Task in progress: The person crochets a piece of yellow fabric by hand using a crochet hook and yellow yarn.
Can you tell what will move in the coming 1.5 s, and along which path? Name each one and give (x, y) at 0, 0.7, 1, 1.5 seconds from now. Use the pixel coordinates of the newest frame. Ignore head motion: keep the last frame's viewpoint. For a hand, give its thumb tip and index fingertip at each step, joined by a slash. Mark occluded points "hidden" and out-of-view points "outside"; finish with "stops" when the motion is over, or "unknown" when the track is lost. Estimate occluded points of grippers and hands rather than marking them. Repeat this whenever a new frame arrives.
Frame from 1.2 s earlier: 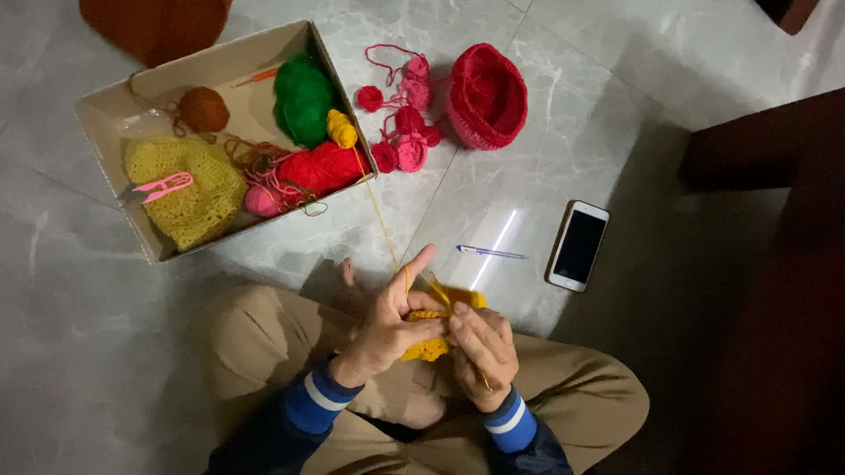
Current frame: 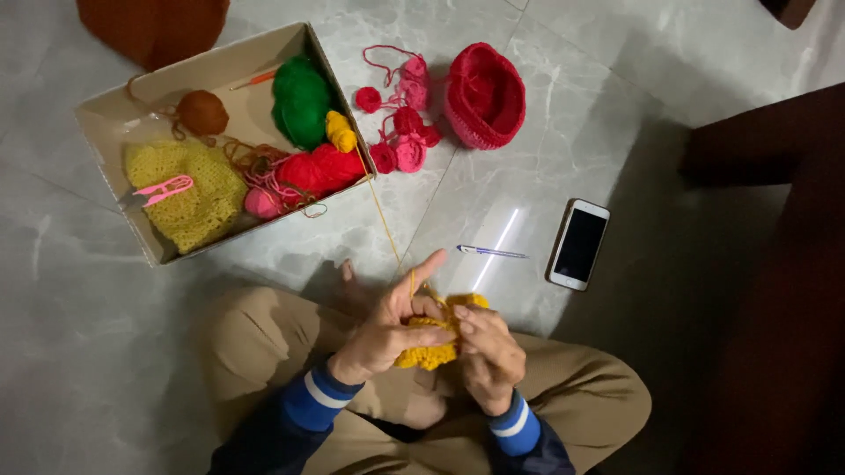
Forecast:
thin golden-brown crochet hook: (465, 336) (511, 347) (514, 351) (506, 350)
left hand: (441, 338)/(444, 256) (441, 333)/(445, 264) (428, 340)/(450, 280) (435, 333)/(445, 261)
right hand: (462, 343)/(460, 326) (503, 337)/(493, 340) (510, 345)/(497, 349) (508, 353)/(488, 351)

